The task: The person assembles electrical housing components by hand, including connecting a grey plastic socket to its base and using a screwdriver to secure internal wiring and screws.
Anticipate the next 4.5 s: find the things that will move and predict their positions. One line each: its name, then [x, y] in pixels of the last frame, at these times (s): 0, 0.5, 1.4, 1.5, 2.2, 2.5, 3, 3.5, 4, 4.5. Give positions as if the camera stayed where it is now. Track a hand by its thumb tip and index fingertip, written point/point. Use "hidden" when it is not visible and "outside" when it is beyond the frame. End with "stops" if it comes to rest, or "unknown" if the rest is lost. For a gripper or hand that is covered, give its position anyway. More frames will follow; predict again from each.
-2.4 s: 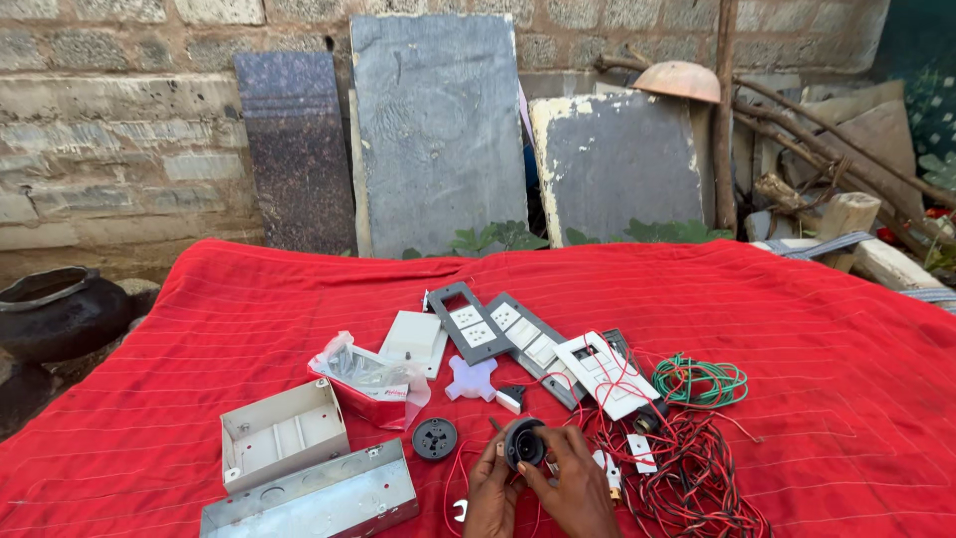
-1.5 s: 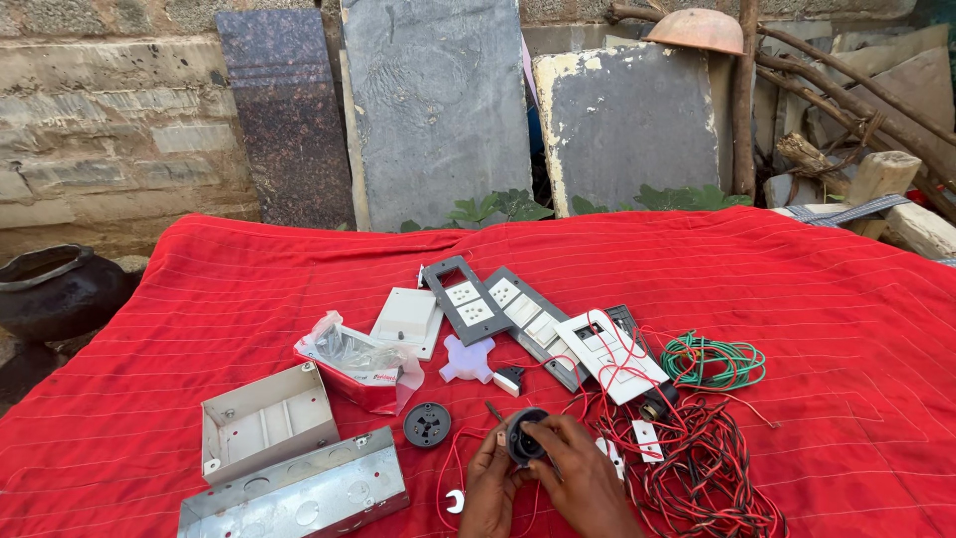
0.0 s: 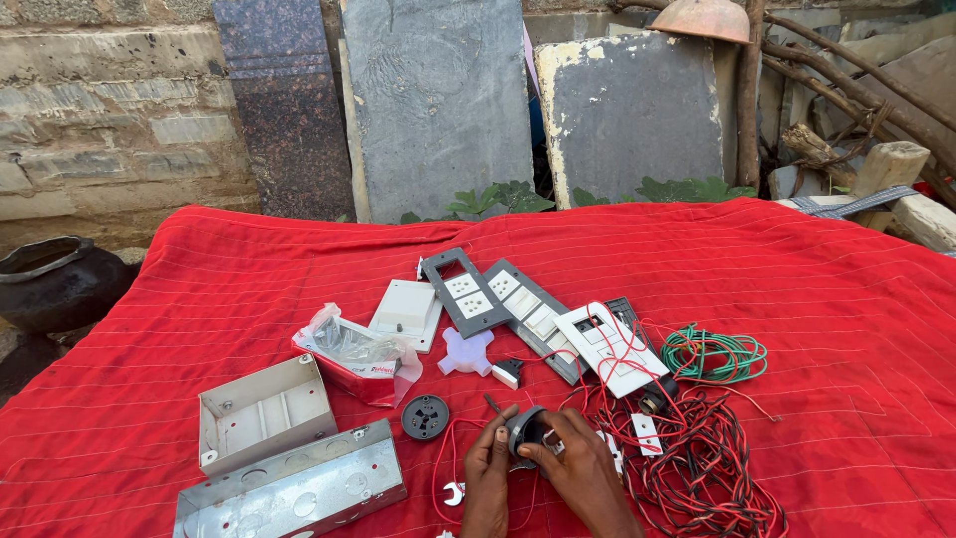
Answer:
grey plastic lamp socket cover: [530, 433] [530, 415] [530, 414] [532, 412] [503, 405] [496, 406] [454, 404] [470, 376] stops
small white switch module: hidden hidden hidden hidden [559, 457] [559, 457] [572, 433] [571, 418] [555, 440] [545, 440]
left hand: [502, 428]/[515, 409] [521, 431]/[514, 404] [520, 431]/[518, 410] [522, 430]/[522, 411] [495, 424]/[495, 411] [493, 428]/[469, 405] [455, 429]/[425, 409] [455, 432]/[429, 412] [498, 435]/[492, 415] [455, 424]/[442, 425]
right hand: [525, 449]/[540, 413] [538, 442]/[543, 390] [542, 431]/[548, 392] [540, 428]/[548, 392] [608, 475]/[600, 422] [577, 436]/[574, 413] [579, 430]/[581, 409] [580, 418]/[584, 394] [572, 427]/[574, 407] [578, 415]/[575, 398]

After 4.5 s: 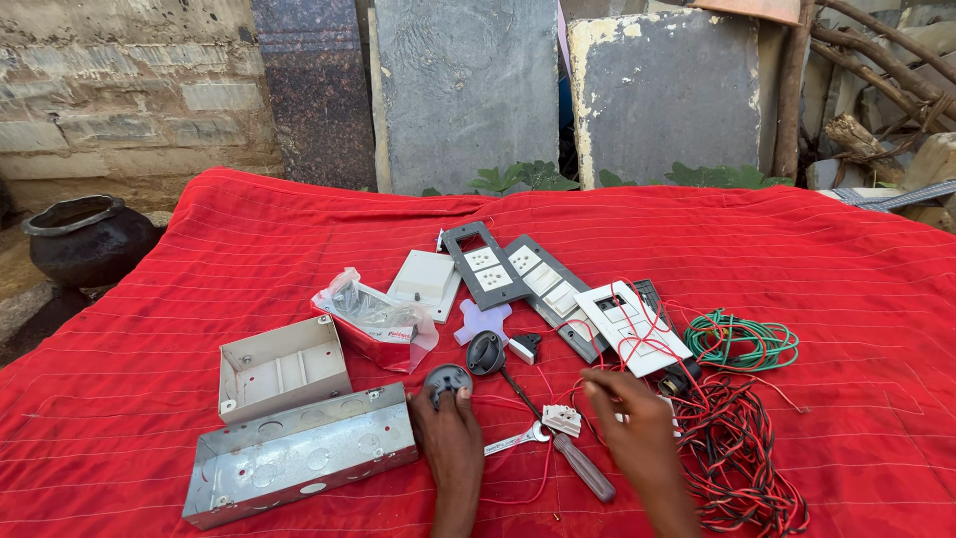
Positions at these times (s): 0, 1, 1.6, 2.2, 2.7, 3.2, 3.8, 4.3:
round dark grey socket base: [447, 384] [452, 365] [466, 367] [468, 382] [468, 378] stops
screwdriver with translucent handle: [556, 433] [552, 430] [657, 423] [553, 429] [543, 431] [544, 433] [544, 435] [550, 443]
left hand: [464, 393]/[451, 393] [442, 378]/[442, 360] [429, 375]/[452, 348] [430, 373]/[455, 349] [439, 374]/[455, 351] [444, 374]/[455, 351] [445, 375]/[457, 350] [434, 377]/[455, 350]
right hand: [588, 387]/[585, 370] [555, 448]/[560, 418] [647, 424]/[650, 407] [562, 441]/[536, 410] [555, 443]/[533, 412] [556, 445]/[534, 413] [556, 445]/[535, 418] [556, 474]/[554, 433]

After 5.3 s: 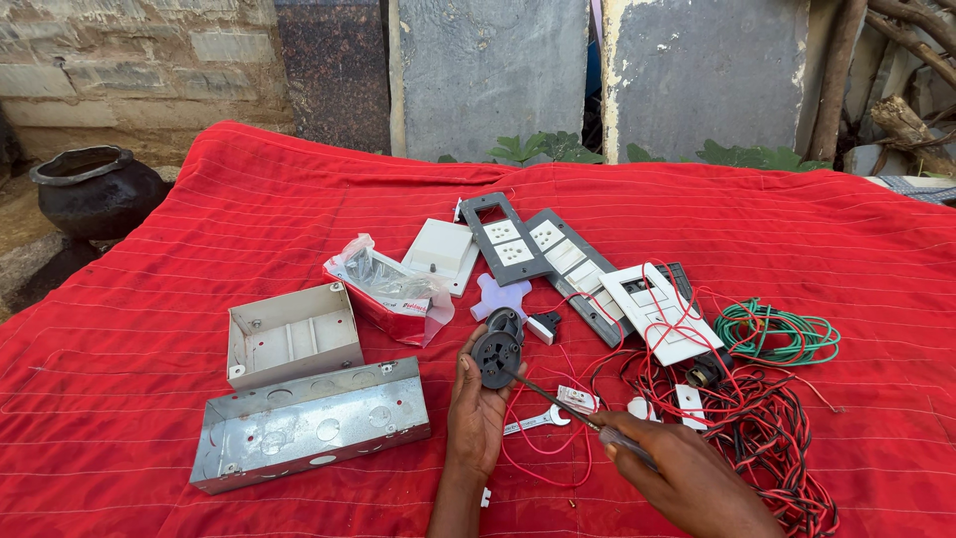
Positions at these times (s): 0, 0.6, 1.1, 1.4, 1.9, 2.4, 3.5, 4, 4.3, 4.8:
round dark grey socket base: [496, 359] [494, 359] [494, 361] [490, 361] [474, 360] [481, 357] [475, 355] stops
screwdriver with translucent handle: [590, 423] [584, 426] [581, 422] [570, 424] [553, 436] [566, 409] [559, 424] stops
left hand: [459, 356]/[481, 327] [460, 356]/[481, 328] [462, 356]/[482, 329] [454, 357]/[479, 331] [441, 358]/[462, 330] [443, 356]/[456, 324] [443, 356]/[458, 326] [437, 356]/[452, 327] stops
right hand: [610, 452]/[595, 412] [601, 455]/[592, 413] [602, 454]/[583, 407] [595, 458]/[570, 412] [562, 451]/[562, 444] [587, 437]/[595, 401] [572, 434]/[564, 414] [577, 445]/[573, 413] [581, 431]/[577, 412] [579, 452]/[576, 416]

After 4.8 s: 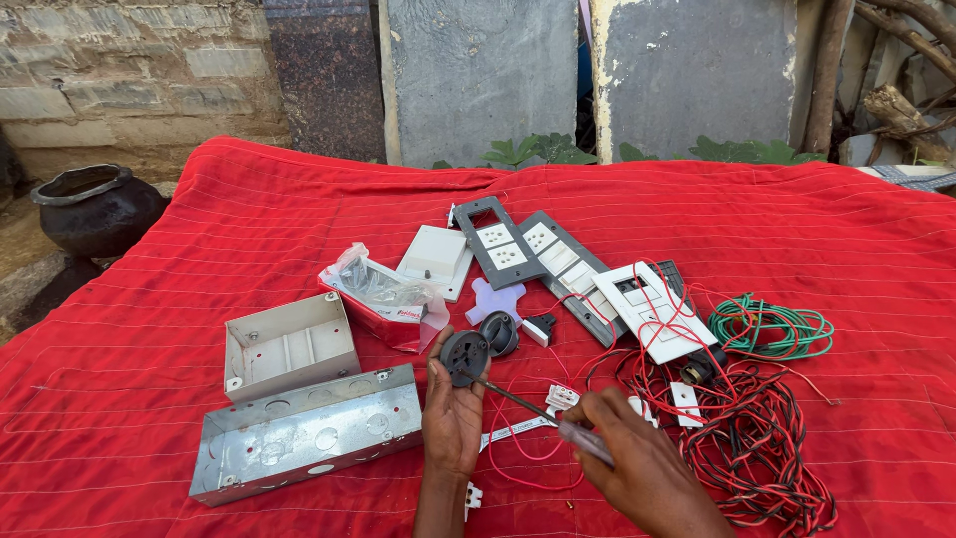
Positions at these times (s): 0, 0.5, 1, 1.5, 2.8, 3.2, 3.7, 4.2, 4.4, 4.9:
screwdriver with translucent handle: [551, 420] [554, 423] [560, 404] [570, 404] [568, 406] [568, 407] [570, 408] [567, 409] stops
left hand: [429, 362]/[447, 331] [431, 364]/[454, 334] [443, 362]/[455, 334] [438, 362]/[460, 341] [440, 357]/[461, 332] [444, 357]/[462, 332] [446, 357]/[464, 334] [446, 358]/[464, 335] [451, 358]/[466, 335] [449, 365]/[464, 343]
right hand: [572, 452]/[569, 415] [572, 430]/[571, 403] [592, 408]/[580, 392] [586, 437]/[582, 412] [574, 424]/[581, 418] [577, 427]/[580, 421] [573, 423]/[583, 424] [576, 428]/[579, 417] [574, 434]/[600, 416] [582, 441]/[590, 407]

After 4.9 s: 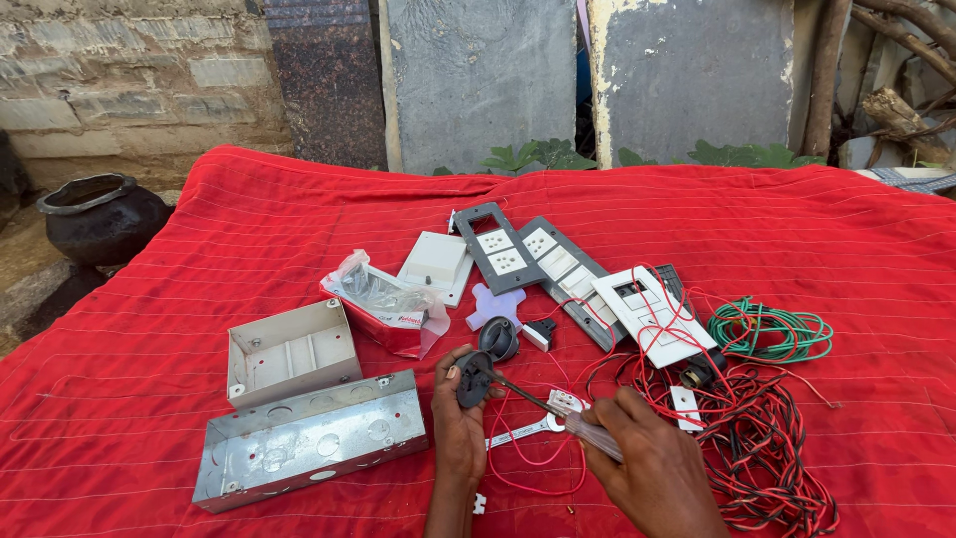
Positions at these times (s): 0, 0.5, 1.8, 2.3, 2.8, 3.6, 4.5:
round dark grey socket base: [472, 378] [472, 379] [472, 377] [464, 369] [494, 368] [499, 371] [488, 369]
screwdriver with translucent handle: [562, 415] [572, 413] [572, 413] [574, 399] [564, 412] [504, 463] [504, 463]
small white switch module: [565, 402] [565, 402] [565, 402] [565, 402] [565, 402] [565, 402] [556, 431]
loose thin red wire: [556, 489] [556, 489] [556, 489] [556, 489] [556, 489] [556, 489] [597, 439]
left hand: [449, 370]/[464, 349] [449, 371]/[463, 350] [451, 366]/[465, 346] [452, 364]/[441, 341] [529, 389]/[463, 341] [532, 385]/[473, 341] [516, 374]/[467, 346]
right hand: [582, 446]/[590, 411] [580, 423]/[596, 420] [580, 427]/[592, 434] [597, 417]/[606, 416] [572, 429]/[580, 408] [574, 421]/[572, 413] [597, 391]/[605, 390]

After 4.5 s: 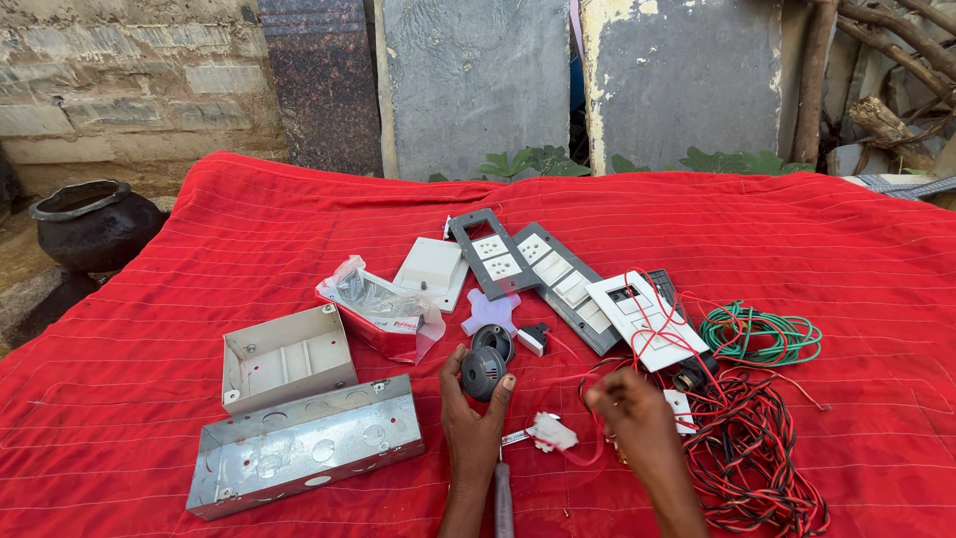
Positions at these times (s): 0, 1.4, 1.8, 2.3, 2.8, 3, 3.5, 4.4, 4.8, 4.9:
round dark grey socket base: [482, 372] hidden [516, 402] stops
small white switch module: [551, 433] [575, 423] stops
loose thin red wire: [592, 441] [586, 391] [566, 434] [537, 398] [487, 403] [503, 399] [481, 407] [559, 408] [580, 403] [576, 401]
left hand: [511, 377]/[462, 349] [575, 383]/[568, 360] [510, 341]/[509, 338] [458, 381]/[467, 372] [477, 377]/[485, 378] [500, 379]/[511, 379] [470, 365]/[488, 352] [546, 403]/[560, 387] [566, 414]/[580, 421] [564, 412]/[581, 415]
right hand: [591, 394]/[598, 393] [585, 399]/[580, 390] [618, 406]/[609, 399] [576, 436]/[589, 408] [602, 402]/[622, 385] [554, 426]/[563, 387] [503, 471]/[494, 462] [598, 402]/[587, 382] [587, 405]/[589, 394] [580, 409]/[582, 400]

